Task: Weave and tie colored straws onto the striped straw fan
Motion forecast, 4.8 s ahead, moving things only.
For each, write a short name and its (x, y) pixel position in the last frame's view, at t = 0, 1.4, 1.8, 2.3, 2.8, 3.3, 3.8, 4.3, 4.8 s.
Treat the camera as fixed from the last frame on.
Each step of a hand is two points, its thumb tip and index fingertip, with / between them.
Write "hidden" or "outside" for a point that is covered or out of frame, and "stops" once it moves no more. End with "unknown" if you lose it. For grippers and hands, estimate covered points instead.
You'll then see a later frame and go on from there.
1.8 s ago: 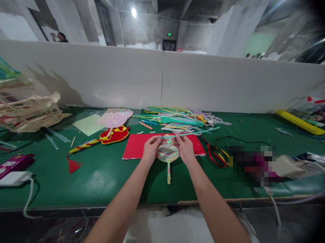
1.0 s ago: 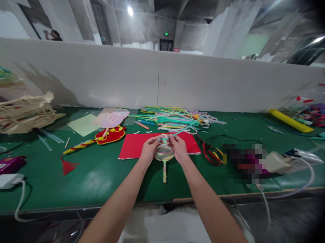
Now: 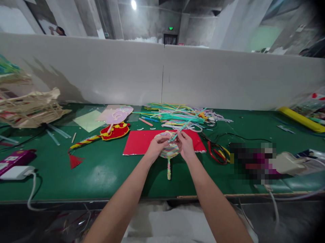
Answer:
long teal pipe-cleaner straw: (185, 126) (192, 120) (189, 124) (190, 125) (193, 124) (192, 123) (190, 119) (194, 120) (190, 120)
left hand: (171, 142)/(170, 139) (171, 143)/(170, 143) (171, 145)/(171, 144) (167, 138)/(169, 138) (168, 140)/(171, 138) (169, 142)/(173, 142) (170, 144)/(172, 147) (168, 141)/(171, 141) (168, 143)/(171, 144)

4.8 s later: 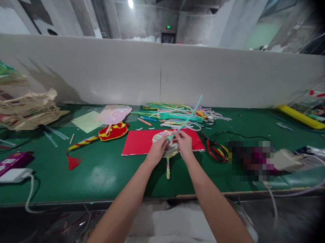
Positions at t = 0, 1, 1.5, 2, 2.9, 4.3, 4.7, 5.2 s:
long teal pipe-cleaner straw: (188, 119) (188, 118) (203, 131) (194, 121) (200, 129) (205, 170) (202, 181) (173, 187)
left hand: (167, 142)/(170, 144) (168, 144)/(170, 148) (162, 134)/(165, 138) (166, 139)/(167, 143) (161, 135)/(162, 138) (164, 137)/(163, 143) (170, 140)/(166, 148) (167, 140)/(168, 142)
right hand: (176, 131)/(175, 136) (175, 132)/(174, 136) (175, 132)/(173, 134) (175, 132)/(174, 137) (170, 135)/(168, 136) (171, 133)/(168, 135) (168, 136)/(168, 140) (169, 135)/(169, 139)

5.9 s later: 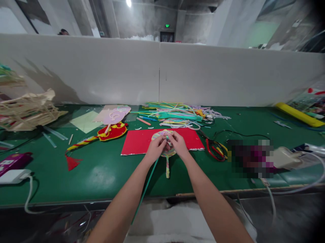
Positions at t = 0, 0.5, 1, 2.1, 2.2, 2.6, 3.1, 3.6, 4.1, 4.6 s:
long teal pipe-cleaner straw: (149, 179) (148, 181) (149, 180) (201, 131) (200, 134) (188, 114) (174, 111) (183, 123) (178, 116) (178, 111)
left hand: (168, 140)/(169, 141) (166, 142)/(169, 141) (166, 142)/(168, 141) (159, 134)/(159, 137) (160, 134)/(160, 137) (164, 137)/(164, 142) (166, 138)/(165, 143) (163, 137)/(163, 142) (165, 137)/(165, 142) (165, 140)/(164, 143)
right hand: (168, 135)/(170, 140) (168, 136)/(169, 141) (168, 137)/(169, 142) (168, 134)/(167, 136) stops

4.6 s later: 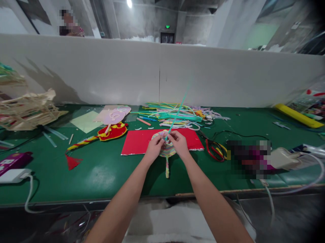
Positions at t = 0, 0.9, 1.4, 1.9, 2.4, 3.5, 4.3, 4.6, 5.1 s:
long teal pipe-cleaner straw: (178, 111) (159, 122) (163, 118) (160, 118) (163, 124) (155, 110) (142, 115) (144, 119) (146, 118)
left hand: (165, 140)/(164, 143) (167, 140)/(167, 144) (166, 141)/(167, 144) (167, 142)/(167, 145) (163, 135)/(164, 140) (165, 138)/(163, 139) stops
right hand: (168, 136)/(168, 136) (168, 136)/(168, 139) (167, 136)/(168, 139) (167, 135)/(169, 140) (166, 137)/(167, 141) stops

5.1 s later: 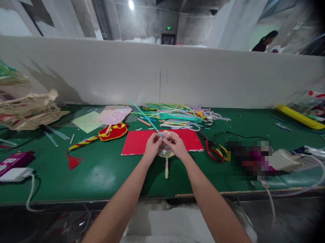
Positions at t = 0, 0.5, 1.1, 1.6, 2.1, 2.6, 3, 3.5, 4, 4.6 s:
long teal pipe-cleaner straw: (146, 118) (149, 122) (145, 113) (155, 119) (151, 121) (143, 111) (143, 122) (141, 128) (146, 113) (148, 165)
left hand: (164, 137)/(161, 139) (166, 138)/(165, 142) (166, 140)/(164, 144) (166, 137)/(164, 143) (167, 138)/(165, 144) (166, 140)/(167, 144) (162, 138)/(164, 135) (164, 136)/(165, 135) (165, 135)/(167, 134) (163, 141)/(171, 140)
right hand: (164, 140)/(166, 142) (167, 137)/(166, 140) (167, 139)/(166, 142) (168, 138)/(168, 140) (168, 137)/(168, 140) (168, 137)/(168, 140) (168, 137)/(168, 141) (169, 137)/(169, 137) (173, 133)/(173, 135) (173, 135)/(173, 139)

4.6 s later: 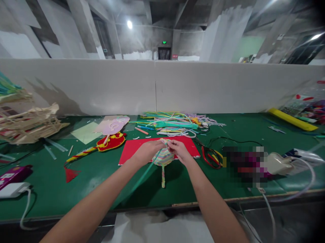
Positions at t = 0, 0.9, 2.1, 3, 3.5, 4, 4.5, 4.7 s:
long teal pipe-cleaner straw: (144, 175) (148, 189) (153, 126) (184, 126) (179, 124) (175, 121) (192, 129) (188, 126)
left hand: (159, 150)/(166, 148) (160, 153)/(165, 152) (168, 148)/(165, 148) (161, 143)/(162, 144) (163, 147)/(165, 151) stops
right hand: (168, 143)/(169, 147) (167, 144)/(166, 148) (164, 150)/(165, 148) (164, 147)/(165, 147) (166, 148)/(166, 146) (168, 148)/(167, 147) (165, 146)/(166, 148) (165, 146)/(167, 148)

